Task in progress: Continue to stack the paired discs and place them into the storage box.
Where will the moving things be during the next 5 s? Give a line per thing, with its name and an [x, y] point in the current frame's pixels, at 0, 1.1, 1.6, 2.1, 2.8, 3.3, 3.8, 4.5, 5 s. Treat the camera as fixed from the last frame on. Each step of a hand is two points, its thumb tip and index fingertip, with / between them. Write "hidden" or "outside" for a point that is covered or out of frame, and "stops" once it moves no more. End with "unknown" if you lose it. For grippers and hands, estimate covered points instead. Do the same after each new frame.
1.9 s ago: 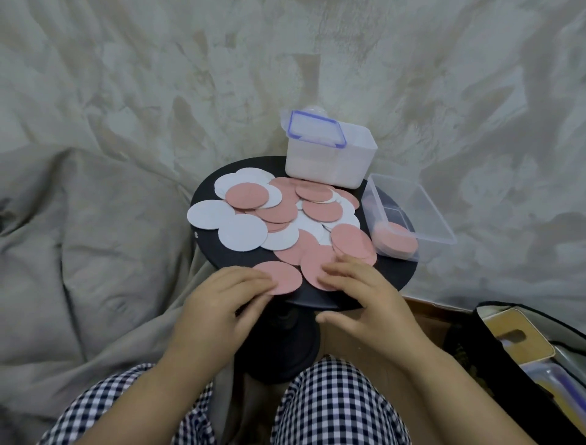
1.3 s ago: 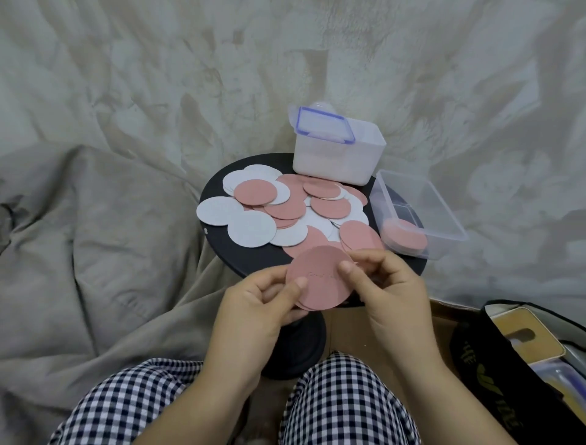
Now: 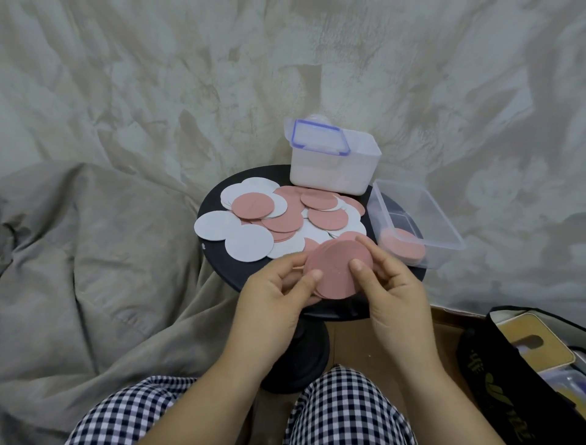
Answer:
pink disc: [339, 269] [335, 276] [337, 276] [460, 224] [413, 227] [409, 237] [407, 240] stops
white disc: [249, 242] [249, 242] [249, 242] [249, 242] [249, 242] [249, 242] [249, 242] [249, 242] [282, 260]
pink disc: [353, 238] [353, 238] [353, 238] [353, 238] [353, 238] [353, 238] [353, 238] [353, 238] [353, 250]
left hand: [321, 271]/[325, 251] [311, 279]/[315, 256] [311, 280]/[315, 260] [401, 251]/[403, 223] [407, 241]/[398, 227] [406, 242]/[399, 226] [407, 246]/[399, 227] [349, 226]/[353, 223] [297, 286]/[294, 271]
right hand: [352, 261]/[356, 235] [349, 281]/[352, 256] [351, 280]/[351, 254] [467, 228]/[478, 200] [408, 220]/[398, 213] [400, 231]/[387, 227] [401, 241]/[385, 231] [361, 211]/[352, 196] [327, 273]/[326, 241]

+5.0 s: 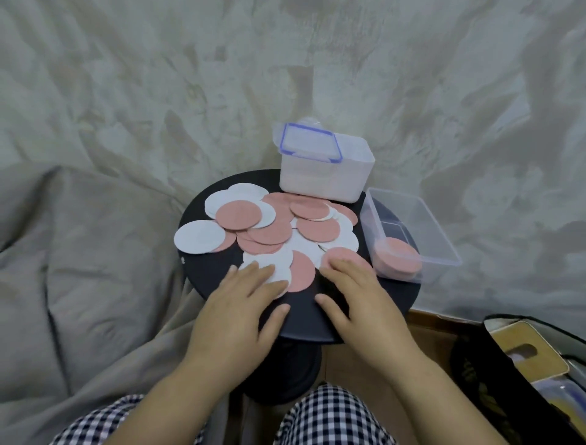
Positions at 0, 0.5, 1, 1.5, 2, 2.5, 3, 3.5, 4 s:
white disc: [267, 275] [283, 313] [276, 304] [251, 312] [202, 300] [260, 317] hidden hidden hidden
pink disc: [344, 263] [342, 294] [344, 313] [275, 300] [226, 287] [282, 302] hidden hidden hidden
pink disc: [297, 271] [297, 271] [297, 271] [297, 271] [311, 311] [322, 306] [333, 292] [322, 297] [321, 296]
left hand: [283, 305]/[281, 286] [279, 335]/[286, 321] [259, 300]/[270, 290] [251, 304]/[253, 297] [198, 292]/[198, 289] [258, 308]/[262, 302] [315, 294]/[324, 267] [310, 295]/[306, 253] [296, 300]/[303, 283]
right hand: [315, 290]/[316, 254] [330, 353]/[333, 305] [358, 323]/[350, 317] [309, 303]/[310, 299] [306, 345]/[311, 308] [335, 308]/[330, 296] [349, 291]/[354, 261] [335, 296]/[338, 263] [343, 299]/[342, 277]

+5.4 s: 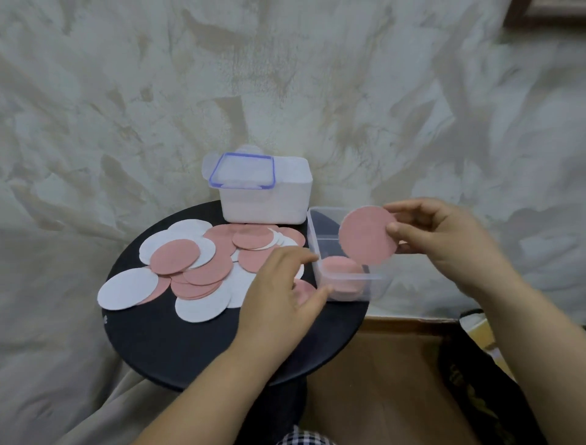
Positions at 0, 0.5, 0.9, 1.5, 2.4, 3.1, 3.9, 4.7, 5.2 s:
pink disc: [368, 235] [347, 263] [345, 269] stops
pink disc: [175, 256] [175, 256] [175, 256] [175, 256] [176, 255] [217, 315] [174, 346] [169, 372] [180, 370]
pink disc: [258, 259] [258, 259] [258, 259] [258, 259] [257, 256] [260, 282] [289, 344] [195, 348] [205, 345]
pink disc: [302, 294] [302, 294] [302, 294] [302, 294] [302, 294] [302, 294] [302, 294] [288, 322] [292, 334]
left hand: [327, 285]/[320, 255] [336, 278]/[331, 268] [335, 277]/[332, 267] [335, 279]/[332, 268] [194, 276]/[187, 248] [221, 352]/[225, 331] [159, 349]/[170, 331] [162, 352]/[164, 344] [170, 356]/[173, 344]
right hand: [386, 225]/[381, 210] [348, 246]/[338, 238] [342, 252]/[331, 251] [338, 275]/[326, 254] [227, 306]/[223, 264] [246, 322]/[248, 289] [271, 355]/[264, 347] [266, 384]/[275, 331] [286, 345]/[282, 342]

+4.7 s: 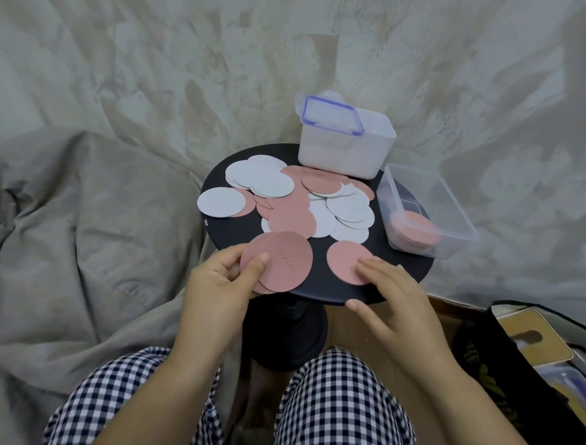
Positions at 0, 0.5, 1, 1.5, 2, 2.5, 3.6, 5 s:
pink disc: [351, 262] [359, 271] [340, 258] [348, 260] [349, 259] [345, 259] [455, 205] [413, 228]
left hand: [268, 253]/[274, 246] [275, 257]/[281, 247] [324, 252]/[325, 217] [329, 253]/[334, 220] [324, 254]/[331, 231] [321, 255]/[327, 237] [410, 230]/[413, 217] [408, 232]/[413, 220]
right hand: [347, 300]/[350, 263] [380, 267]/[374, 266] [354, 257]/[361, 229] [354, 260]/[368, 222] [364, 262]/[369, 239] [369, 266]/[371, 239] [481, 201]/[484, 174] [418, 222]/[407, 211]

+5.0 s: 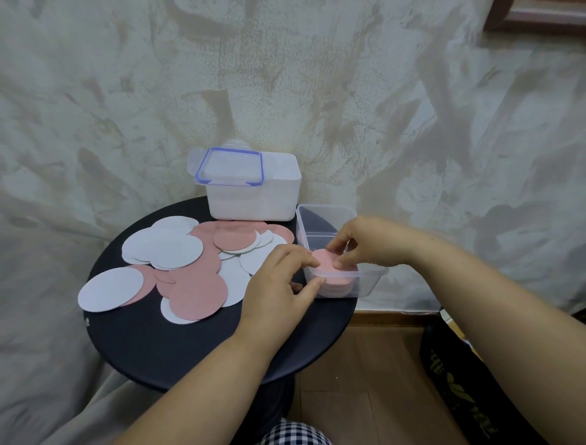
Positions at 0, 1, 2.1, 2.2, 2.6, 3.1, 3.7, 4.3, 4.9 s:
pink disc: [198, 295] [214, 324] [179, 386] [163, 377] [122, 385] [144, 381] [201, 364] hidden hidden
white disc: [260, 256] [260, 274] [228, 358] [201, 355] [159, 360] [180, 357] [235, 345] hidden hidden
white disc: [259, 294] [259, 294] [259, 294] [259, 294] [265, 329] [262, 370] [242, 352] [250, 339] [238, 340]
left hand: [320, 278]/[321, 266] [219, 344]/[228, 332] [200, 364]/[211, 346] [173, 355]/[183, 343] [134, 362]/[139, 351] [148, 361]/[159, 346] [212, 355]/[225, 323] [233, 330]/[241, 314] [221, 338]/[221, 309]
right hand: [333, 262]/[323, 250] [247, 321]/[243, 284] [241, 342]/[240, 339] [240, 332]/[240, 307] [261, 375]/[267, 332] [285, 356]/[274, 357] [269, 328]/[269, 305] [270, 329]/[269, 294] [276, 327]/[274, 307]

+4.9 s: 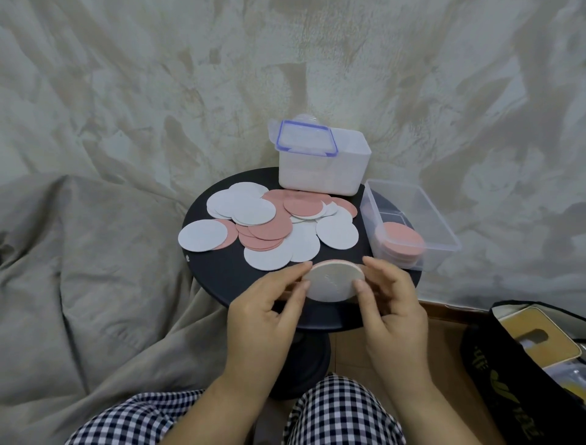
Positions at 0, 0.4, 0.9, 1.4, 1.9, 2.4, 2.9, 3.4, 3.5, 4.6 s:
white disc: [333, 282] [331, 282] [332, 280] [432, 212] [406, 232] stops
white disc: [202, 235] [202, 235] [202, 235] [202, 235] [202, 235] [202, 235] [202, 235] [202, 235] [202, 235] [255, 296]
white disc: [337, 232] [337, 232] [337, 232] [337, 232] [337, 232] [337, 232] [337, 232] [337, 232] [337, 232] [345, 303]
left hand: [307, 283]/[310, 258] [306, 283]/[309, 263] [304, 280]/[309, 257] [403, 250]/[395, 218] [394, 251]/[395, 223] [395, 251]/[396, 224] [395, 250]/[393, 223] [306, 242]/[308, 234] [265, 241]/[263, 230] [252, 309]/[260, 295]
right hand: [354, 282]/[359, 262] [355, 283]/[354, 262] [352, 281]/[350, 258] [450, 205]/[442, 188] [414, 216]/[397, 208] [404, 219]/[392, 219] [397, 239]/[387, 218] [367, 216]/[356, 202] [331, 237]/[321, 218] [349, 329]/[343, 313]

